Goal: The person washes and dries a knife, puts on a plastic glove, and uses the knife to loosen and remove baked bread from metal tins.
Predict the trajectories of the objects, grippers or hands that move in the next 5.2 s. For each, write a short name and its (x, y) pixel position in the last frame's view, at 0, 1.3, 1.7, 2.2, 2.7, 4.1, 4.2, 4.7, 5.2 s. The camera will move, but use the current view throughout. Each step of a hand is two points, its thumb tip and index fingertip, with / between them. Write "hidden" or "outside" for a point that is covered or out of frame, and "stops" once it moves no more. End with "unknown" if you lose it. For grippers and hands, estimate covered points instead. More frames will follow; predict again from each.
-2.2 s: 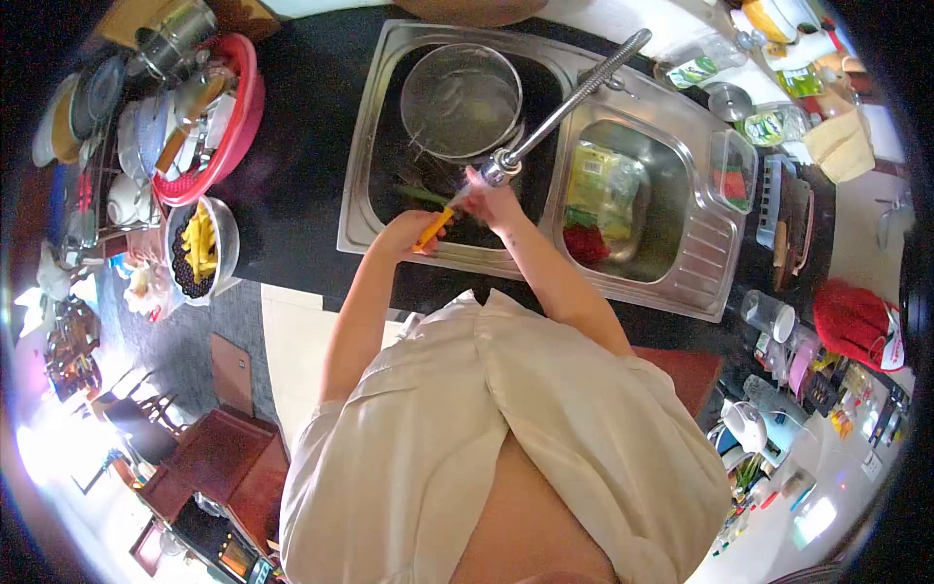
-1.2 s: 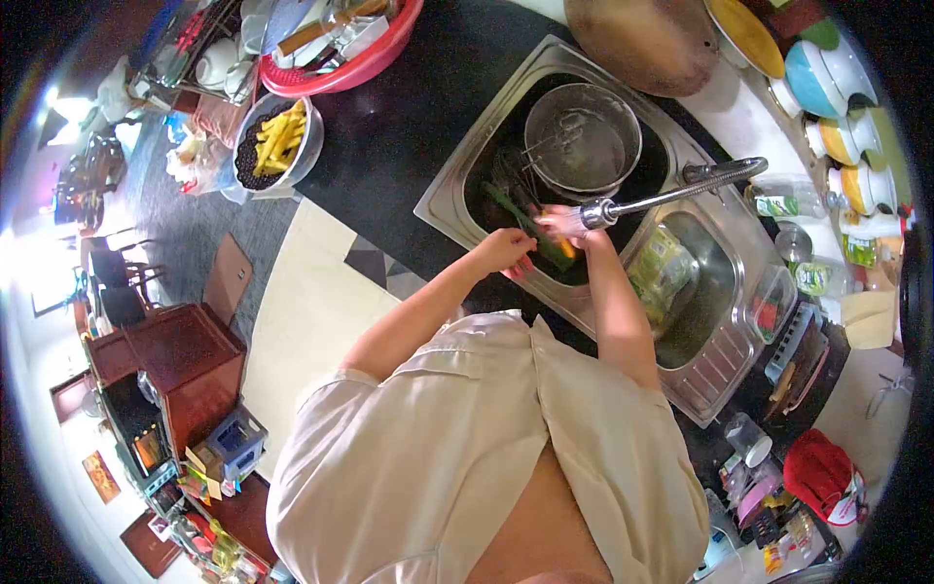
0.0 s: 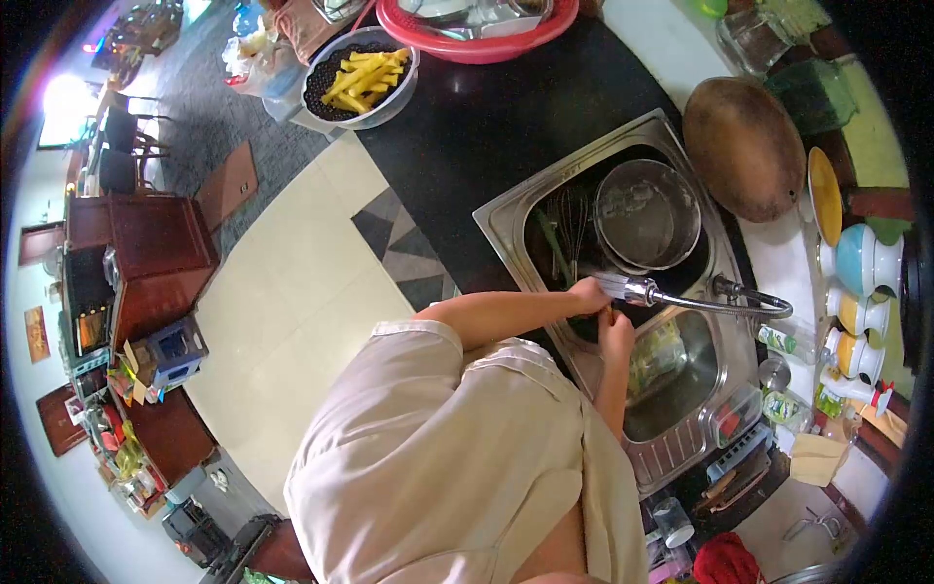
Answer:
yellow-handled knife: (609, 310) (577, 260) (603, 304) (607, 300) (580, 299) (583, 281) (579, 283) (563, 294) (593, 282)
metal faucet handle: (725, 289) (725, 289) (725, 289) (725, 289) (725, 289) (739, 304) stops
left hand: (612, 292)/(603, 299) (557, 245)/(558, 244) (576, 255)/(573, 255) (604, 276)/(597, 288) (597, 293)/(590, 303) (569, 282)/(551, 275) (564, 281)/(548, 268) (553, 297)/(533, 287) (563, 310)/(546, 303)
right hand: (602, 304)/(608, 316) (584, 255)/(567, 261) (609, 304)/(591, 310) (605, 315)/(612, 320) (637, 298)/(650, 295) (757, 305)/(750, 298) (725, 311)/(722, 306) (595, 328)/(600, 321) (572, 325)/(580, 306)

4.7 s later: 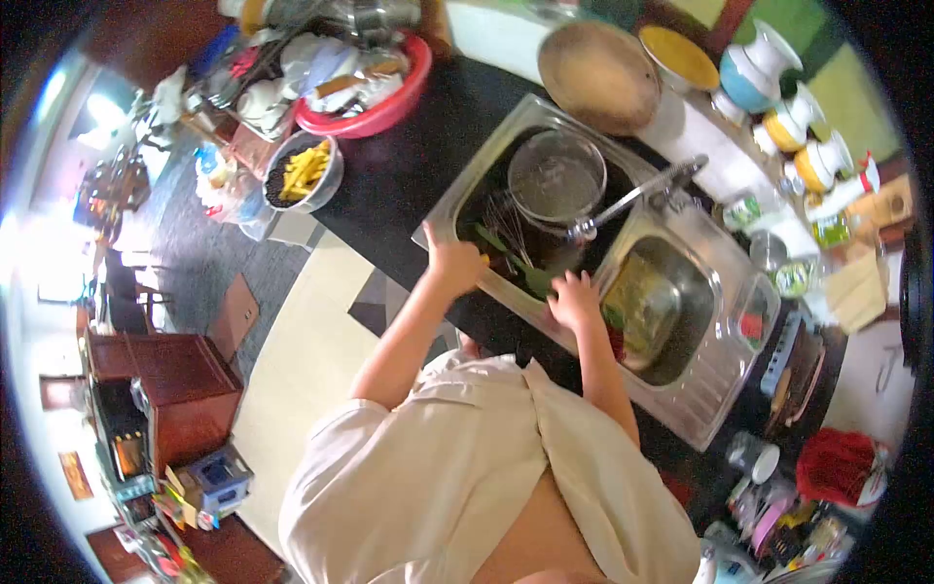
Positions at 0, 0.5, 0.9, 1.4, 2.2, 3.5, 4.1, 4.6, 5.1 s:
yellow-handled knife: (493, 260) (498, 229) (355, 244) (220, 302) (190, 252) (416, 174) (396, 185) (362, 185) (372, 173)
white and blue towel: (166, 99) (166, 99) (166, 99) (166, 99) (156, 72) (409, 224) (418, 239) (409, 268) (419, 253)
left hand: (484, 264)/(467, 266) (486, 262)/(473, 265) (346, 272)/(343, 270) (227, 318)/(236, 318) (194, 270)/(203, 268) (399, 236)/(390, 231) (388, 215)/(408, 205) (366, 181)/(373, 184) (377, 200)/(406, 205)
right hand: (546, 283)/(550, 277) (517, 285)/(521, 269) (445, 226)/(456, 230) (171, 132)/(174, 125) (152, 64)/(149, 62) (409, 210)/(412, 194) (412, 211)/(401, 214) (400, 240)/(407, 233) (413, 220)/(415, 219)

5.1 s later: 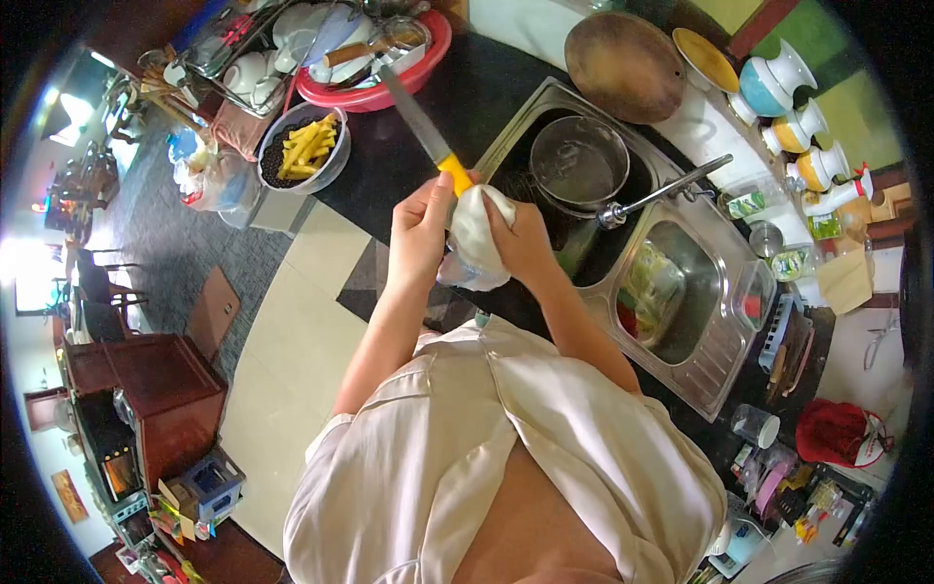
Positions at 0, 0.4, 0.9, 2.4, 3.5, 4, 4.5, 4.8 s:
yellow-handled knife: (435, 146) (377, 135) (472, 147) (481, 138) (301, 233) (179, 295) (130, 338) (114, 329)
white and blue towel: (476, 238) (488, 181) (453, 193) (452, 210) (496, 116) (276, 260) (128, 63) (155, 60)
left hand: (448, 177)/(475, 185) (400, 170)/(419, 173) (432, 230)/(416, 193) (436, 215)/(410, 166) (279, 286)/(277, 252) (189, 324)/(200, 315) (145, 360)/(143, 354) (130, 347)/(126, 349)
right hand: (482, 202)/(476, 200) (504, 164)/(489, 148) (454, 168)/(446, 164) (463, 191)/(453, 187) (476, 90)/(467, 79) (246, 252)/(240, 233) (119, 62)/(138, 42) (137, 54)/(157, 24)

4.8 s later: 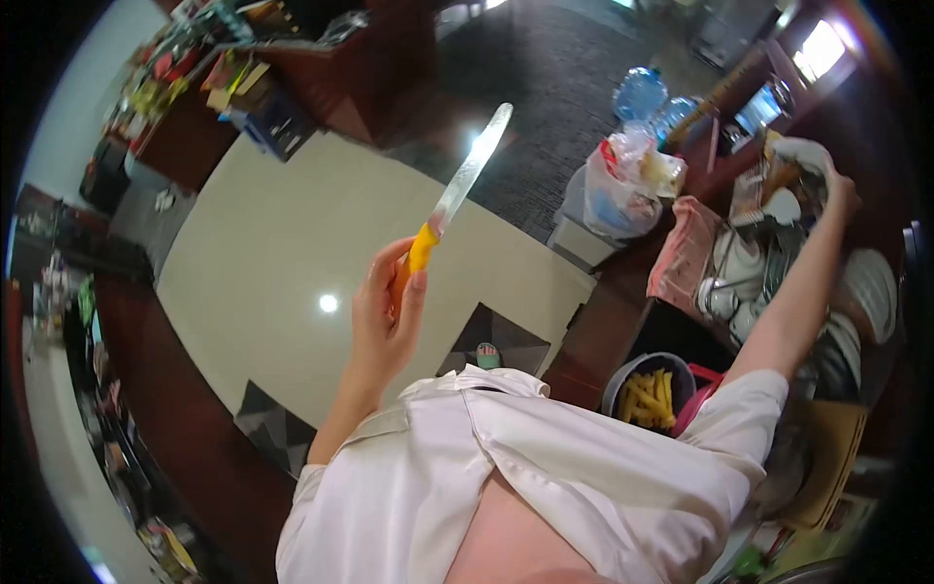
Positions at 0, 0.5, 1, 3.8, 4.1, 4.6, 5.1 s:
yellow-handled knife: (450, 201) (356, 258) (223, 452) outside outside outside outside
white and blue towel: (803, 158) (789, 183) hidden hidden hidden hidden hidden
left hand: (419, 275)/(414, 244) (355, 323)/(340, 295) (266, 512)/(248, 506) unknown
right hand: (824, 145)/(845, 170) (779, 71)/(771, 58) (236, 481)/(243, 482) outside outside outside outside

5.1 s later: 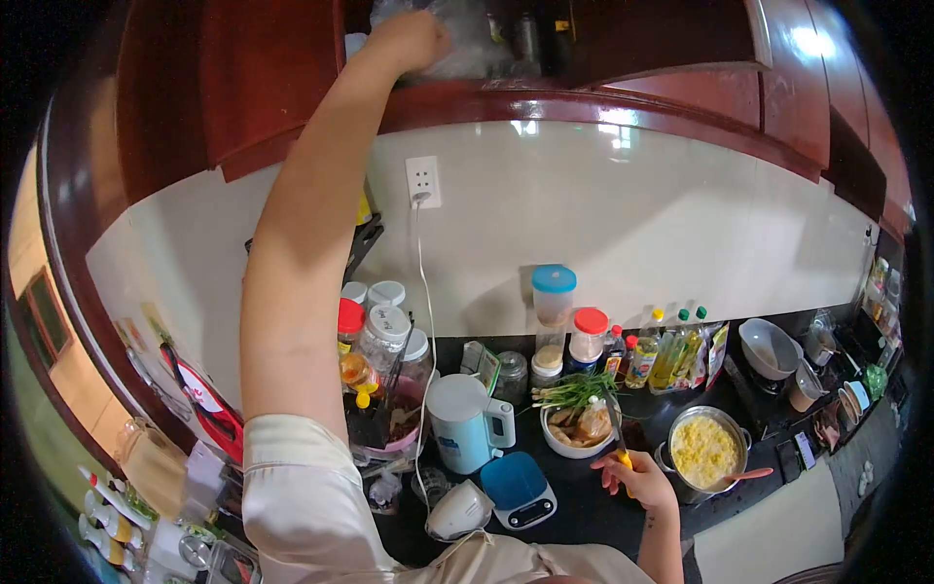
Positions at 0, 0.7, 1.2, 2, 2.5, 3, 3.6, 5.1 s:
yellow-handled knife: (619, 438) (598, 431) (597, 425) (520, 34) hidden hidden hidden (812, 493)
clear plastic glove: hidden hidden hidden hidden hidden hidden (716, 233) (736, 533)
dark red wooden cabinet door: (664, 36) (664, 36) (664, 36) (664, 36) (664, 36) (664, 36) (623, 11) hidden
pack of clear plastic gloves: (455, 41) (460, 51) (465, 52) (437, 54) (431, 61) (463, 48) (312, 73) hidden
left hand: (448, 47)/(439, 46) (447, 43)/(438, 41) (454, 23)/(438, 25) (426, 18)/(404, 19) (416, 5)/outside (460, 61)/(444, 33) outside (571, 150)/(546, 153)
right hand: (608, 463)/(596, 467) (590, 457)/(579, 463) (590, 449)/(578, 458) (474, 48)/(480, 57) (443, 30)/(473, 19) outside (694, 76)/outside (794, 496)/(788, 494)

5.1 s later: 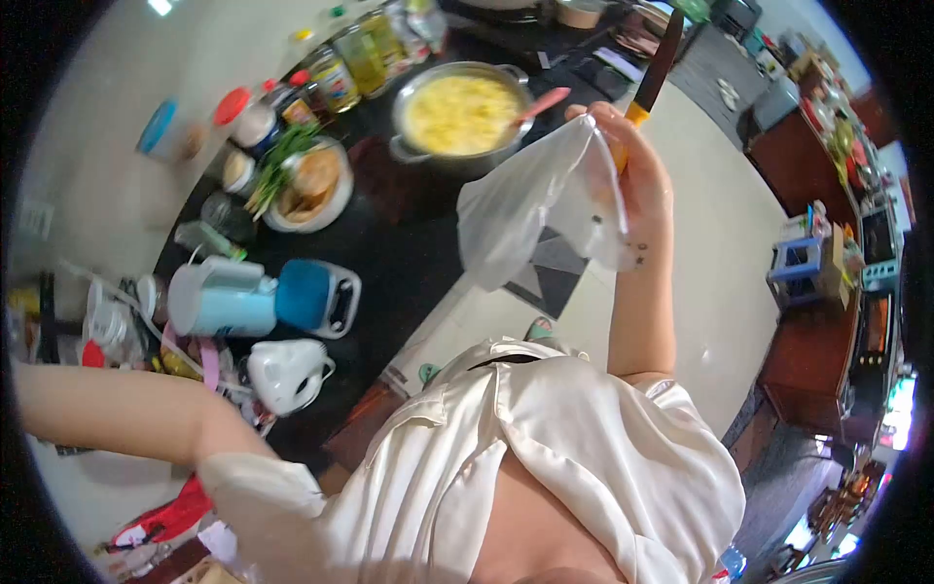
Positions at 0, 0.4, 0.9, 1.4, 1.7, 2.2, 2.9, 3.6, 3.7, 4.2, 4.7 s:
yellow-handled knife: (645, 96) (770, 193) (771, 196) (753, 116) (756, 103) (735, 87) (714, 73) (713, 70) (714, 69) (716, 80) (718, 82)
clear plastic glove: (537, 201) (710, 218) (711, 169) (734, 116) (736, 114) (730, 94) (728, 86) (710, 65) (712, 65) (721, 81) (721, 89)
right hand: (608, 109)/(594, 109) (751, 194)/(747, 197) (756, 188)/(750, 194) (744, 120)/(740, 124) (745, 107)/(745, 110) (730, 92)/(732, 94) (717, 82)/(719, 80) (719, 80)/(720, 74) (721, 80)/(721, 76) (724, 89)/(724, 88) (726, 91)/(726, 93)

